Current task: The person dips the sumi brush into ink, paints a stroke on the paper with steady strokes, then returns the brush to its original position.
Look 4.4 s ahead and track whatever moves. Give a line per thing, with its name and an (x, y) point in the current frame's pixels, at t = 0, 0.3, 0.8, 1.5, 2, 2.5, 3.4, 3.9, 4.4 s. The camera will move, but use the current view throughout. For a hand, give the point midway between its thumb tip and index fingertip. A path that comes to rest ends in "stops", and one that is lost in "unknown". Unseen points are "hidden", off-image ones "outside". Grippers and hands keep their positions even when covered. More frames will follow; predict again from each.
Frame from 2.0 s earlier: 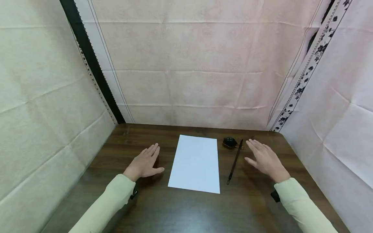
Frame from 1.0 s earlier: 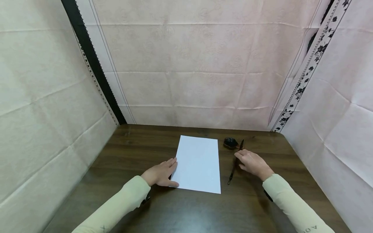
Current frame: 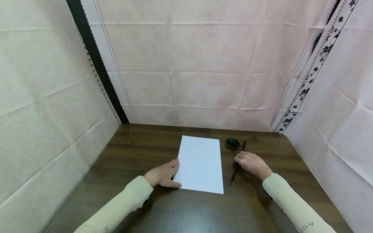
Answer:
dark wooden sumi brush: (238, 161) (238, 161) (238, 162) (238, 158) (241, 152) (239, 141) (250, 117) (256, 117) (256, 124)
right hand: (237, 161) (238, 161) (237, 161) (238, 158) (241, 152) (237, 142) (246, 119) (251, 118) (252, 124)

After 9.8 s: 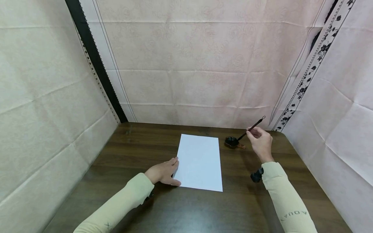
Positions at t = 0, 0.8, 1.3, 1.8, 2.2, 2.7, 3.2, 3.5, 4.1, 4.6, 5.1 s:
dark wooden sumi brush: (249, 129) (248, 130) (248, 128) (248, 128) (248, 129) (249, 129) (247, 123) (243, 119) (223, 118) (208, 122) (198, 130)
right hand: (246, 130) (245, 129) (245, 129) (245, 129) (245, 130) (246, 129) (243, 124) (238, 120) (218, 120) (204, 125) (194, 133)

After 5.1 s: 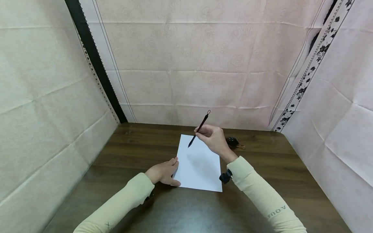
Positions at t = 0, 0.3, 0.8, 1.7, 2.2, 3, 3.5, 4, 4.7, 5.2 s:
dark wooden sumi brush: (198, 131) (194, 135) (191, 139) (192, 142) (194, 141) (199, 141) (207, 143) (217, 142) (220, 136) (233, 130)
right hand: (194, 133) (191, 137) (188, 141) (188, 144) (189, 143) (194, 144) (203, 145) (212, 145) (217, 139) (230, 134)

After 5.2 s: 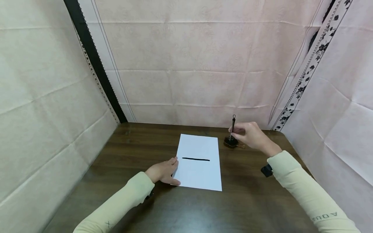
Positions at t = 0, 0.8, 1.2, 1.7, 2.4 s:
dark wooden sumi brush: (233, 129) (239, 142) (240, 149) (240, 153) (239, 158)
right hand: (229, 134) (238, 142) (240, 149) (240, 154) (238, 159)

